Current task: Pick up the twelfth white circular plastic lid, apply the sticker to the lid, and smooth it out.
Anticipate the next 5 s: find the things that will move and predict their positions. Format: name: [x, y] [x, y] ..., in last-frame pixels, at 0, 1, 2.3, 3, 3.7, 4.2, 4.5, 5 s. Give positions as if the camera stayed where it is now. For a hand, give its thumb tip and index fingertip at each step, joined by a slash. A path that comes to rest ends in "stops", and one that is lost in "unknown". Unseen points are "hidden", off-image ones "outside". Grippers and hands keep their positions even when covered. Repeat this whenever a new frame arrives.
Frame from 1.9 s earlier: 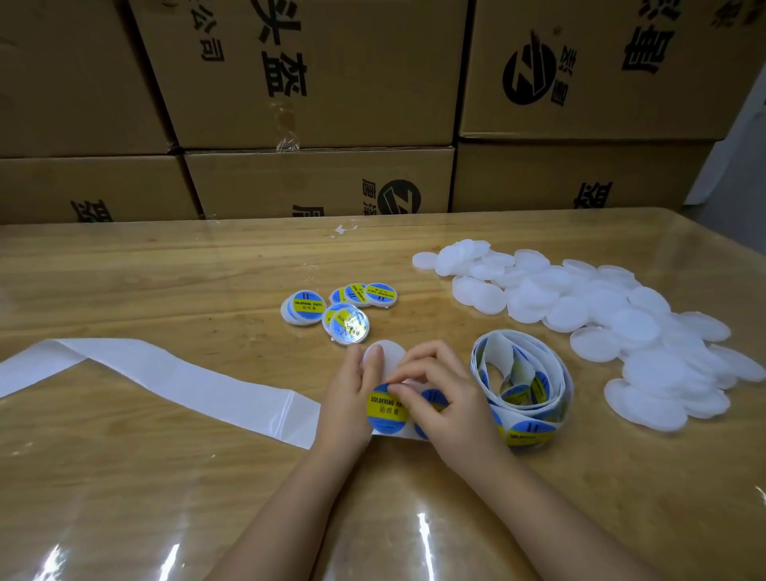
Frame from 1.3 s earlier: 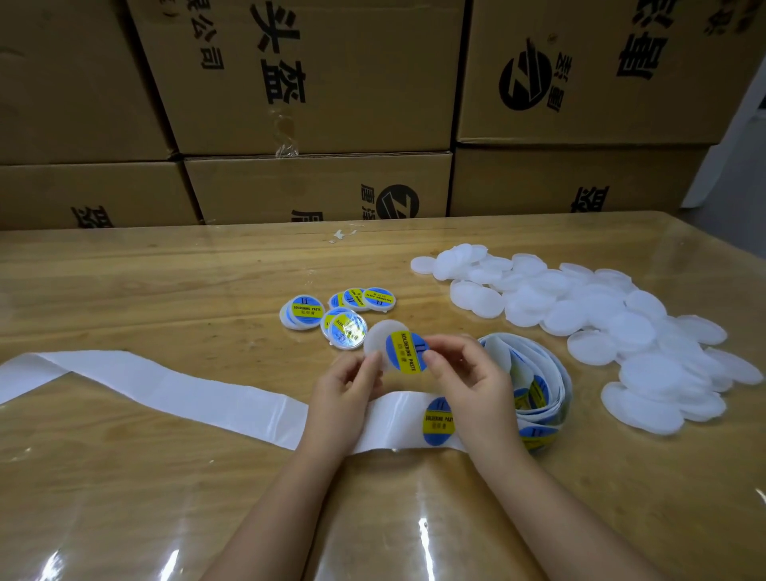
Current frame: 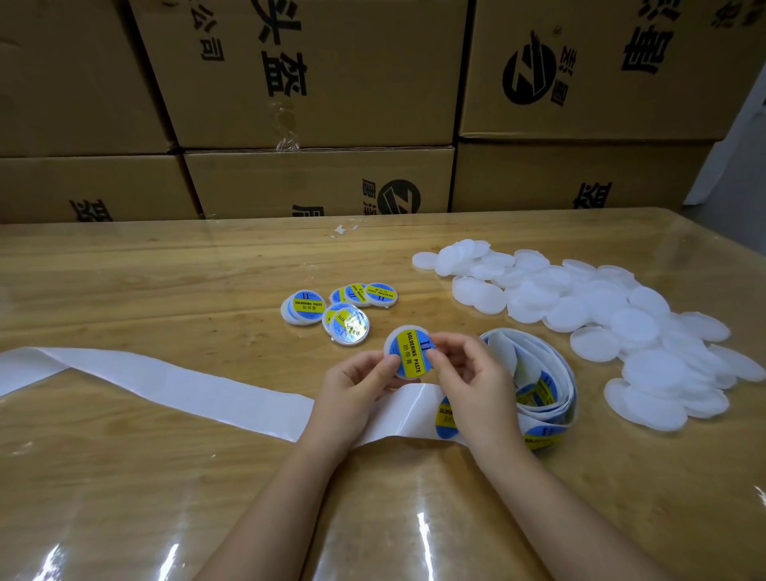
white round plastic lid: [408, 351] [394, 341] [397, 377] [378, 376] [360, 365] [393, 383] [392, 381] [369, 369]
round blue and yellow sticker: [412, 353] [396, 342] [397, 377] [378, 376] [360, 365] [393, 383] [392, 381] [369, 369]
left hand: [399, 358]/[414, 358] [378, 338]/[399, 347] [375, 339]/[410, 366] [360, 327]/[388, 348] [337, 327]/[366, 335] [372, 334]/[414, 366] [370, 334]/[400, 369] [347, 328]/[376, 337]
right hand: [430, 349]/[427, 339] [430, 345]/[427, 319] [402, 369]/[381, 340] [420, 360]/[394, 344] [400, 381]/[373, 369] [407, 364]/[384, 340] [392, 379]/[366, 358] [409, 366]/[384, 351]

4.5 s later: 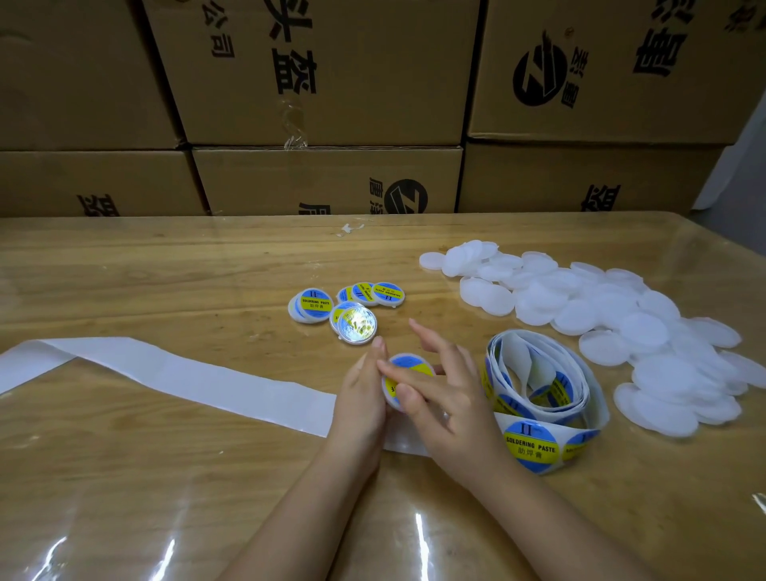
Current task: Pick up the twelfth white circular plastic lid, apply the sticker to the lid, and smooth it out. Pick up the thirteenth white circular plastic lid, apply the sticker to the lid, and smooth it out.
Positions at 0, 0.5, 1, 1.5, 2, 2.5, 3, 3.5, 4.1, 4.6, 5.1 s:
white round plastic lid: [408, 381] [381, 369] [397, 377] [367, 363] [412, 372] [374, 341] [354, 337] [330, 322] stops
white round plastic lid: [497, 301] [497, 301] [497, 301] [497, 301] [497, 301] [497, 301] [497, 301] [497, 301] [497, 301] [497, 301] [482, 310]
roll of stickers with trailing backing strip: [545, 395] [545, 395] [545, 395] [545, 395] [545, 395] [545, 395] [545, 395] [544, 392] [565, 387] [572, 385] [566, 391]
round blue and yellow sticker: [408, 381] [381, 369] [397, 377] [367, 362] [412, 372] [374, 341] [354, 337] [330, 321] stops
left hand: [380, 334]/[410, 369] [357, 326]/[385, 337] [373, 327]/[405, 352] [343, 321]/[369, 328] [400, 343]/[410, 367] [357, 337]/[370, 342] [345, 354]/[351, 332] [367, 361]/[345, 327] [468, 311]/[476, 290] [481, 342]/[488, 327] [478, 340]/[476, 316]
right hand: [403, 379]/[377, 357] [421, 366]/[395, 350] [398, 385]/[370, 367] [418, 374]/[391, 358] [415, 368]/[418, 335] [418, 371]/[413, 344] [417, 375]/[404, 358] [397, 391]/[386, 400] [416, 371]/[418, 429] [410, 380]/[427, 427] [413, 382]/[425, 424]

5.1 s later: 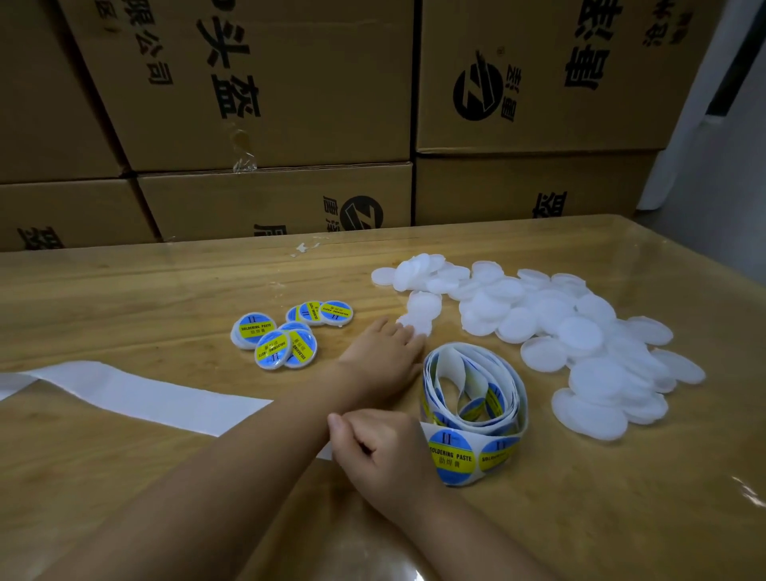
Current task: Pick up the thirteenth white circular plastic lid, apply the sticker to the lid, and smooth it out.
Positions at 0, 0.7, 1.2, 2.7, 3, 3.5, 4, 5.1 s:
white round plastic lid: [414, 327] [351, 402] [336, 408] [282, 393] [292, 387] [287, 386] [285, 390] [314, 371]
roll of stickers with trailing backing strip: [474, 409] [474, 416] [472, 414] [439, 395] [437, 395] [429, 396] [426, 396] [434, 399]
round blue and yellow sticker: hidden hidden [394, 482] [309, 447] [305, 445] [302, 446] [293, 453] [352, 363]
left hand: [422, 355]/[422, 330] [358, 409]/[368, 374] [366, 401]/[351, 413] [312, 362]/[330, 382] [313, 358]/[338, 374] [313, 355]/[326, 383] [317, 363]/[328, 392] [325, 371]/[345, 364]
right hand: [336, 408]/[353, 450] [346, 403]/[356, 442] [365, 388]/[361, 428] [340, 428]/[319, 402] [326, 425]/[302, 400] [320, 420]/[301, 404] [312, 427]/[298, 414] [379, 361]/[373, 358]

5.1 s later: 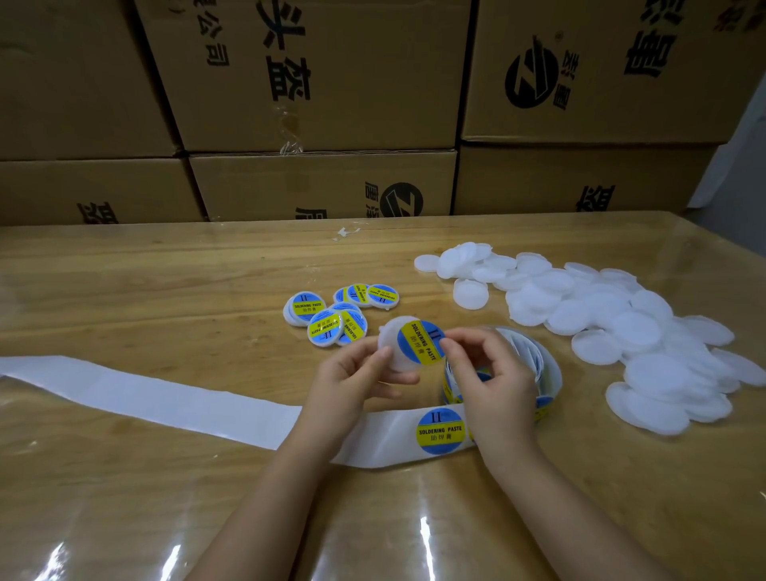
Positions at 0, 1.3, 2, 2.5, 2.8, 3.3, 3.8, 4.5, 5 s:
white round plastic lid: [403, 343] [411, 351] [416, 363] [409, 356] [399, 369] [409, 406] [386, 370] [415, 390] [403, 379]
round blue and yellow sticker: [421, 341] [415, 355] [417, 366] [409, 359] [399, 369] [409, 406] [386, 370] [415, 390] [402, 379]
left hand: [388, 348]/[408, 343] [397, 357]/[415, 350] [401, 356]/[416, 366] [387, 344]/[407, 356] [381, 335]/[396, 371] [406, 351]/[410, 392] [363, 324]/[374, 362] [394, 335]/[403, 382] [374, 326]/[380, 370]
right hand: [444, 342]/[443, 337] [437, 349]/[435, 344] [435, 348]/[446, 323] [416, 364]/[420, 327] [423, 361]/[415, 340] [404, 368]/[411, 346] [406, 374]/[415, 332] [413, 361]/[431, 314] [387, 399]/[418, 320]

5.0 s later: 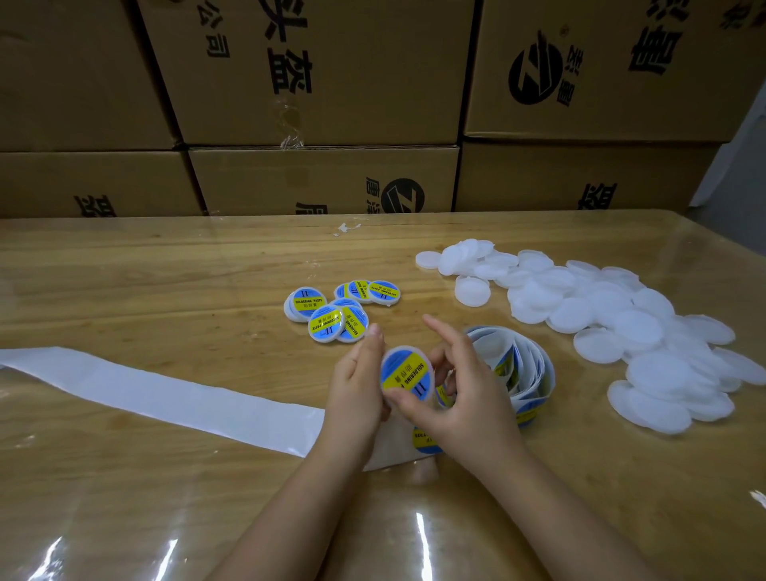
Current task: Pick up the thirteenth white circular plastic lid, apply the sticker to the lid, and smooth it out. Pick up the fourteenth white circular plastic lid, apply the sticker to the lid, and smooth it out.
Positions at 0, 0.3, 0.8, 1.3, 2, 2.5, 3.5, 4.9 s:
white round plastic lid: [406, 376] [389, 375] [411, 353] [403, 364] [337, 330] stops
white round plastic lid: [598, 345] [598, 345] [598, 345] [598, 345] [598, 345] [598, 345] [601, 343] [415, 354]
round blue and yellow sticker: [406, 376] [389, 375] [411, 353] [403, 364] [337, 330] stops
left hand: [377, 322]/[382, 366] [368, 317]/[382, 363] [416, 348]/[416, 324] [391, 333]/[412, 338] [331, 351]/[322, 314] [366, 353]/[371, 350] [406, 370]/[419, 390] [407, 349]/[402, 368]
right hand: [390, 396]/[421, 317] [404, 374]/[425, 317] [415, 357]/[425, 322] [420, 360]/[418, 345] [431, 365]/[418, 362] [416, 375]/[408, 376] [608, 347]/[595, 330] [450, 388]/[439, 390]

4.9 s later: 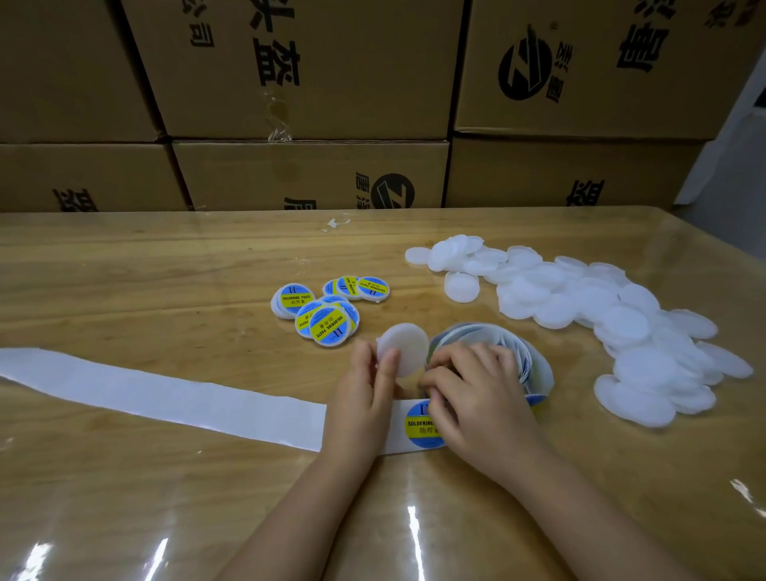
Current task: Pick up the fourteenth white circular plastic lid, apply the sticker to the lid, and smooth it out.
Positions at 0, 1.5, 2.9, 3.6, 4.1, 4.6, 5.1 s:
white round plastic lid: [402, 350] [419, 356] [396, 329] [432, 351] [435, 353] [437, 356] [427, 345]
round blue and yellow sticker: [426, 424] [398, 423] [454, 341] [436, 355] [437, 355] [440, 358] [427, 346]
left hand: [395, 345]/[390, 365] [403, 348]/[398, 381] [384, 343]/[394, 340] [420, 367]/[432, 355] [425, 368]/[436, 358] [431, 372]/[439, 362] [408, 354]/[424, 364]
right hand: [438, 384]/[427, 386] [417, 385]/[413, 393] [484, 340]/[477, 332] [460, 347]/[455, 340] [458, 350]/[456, 342] [455, 352]/[458, 345] [463, 346]/[451, 327]

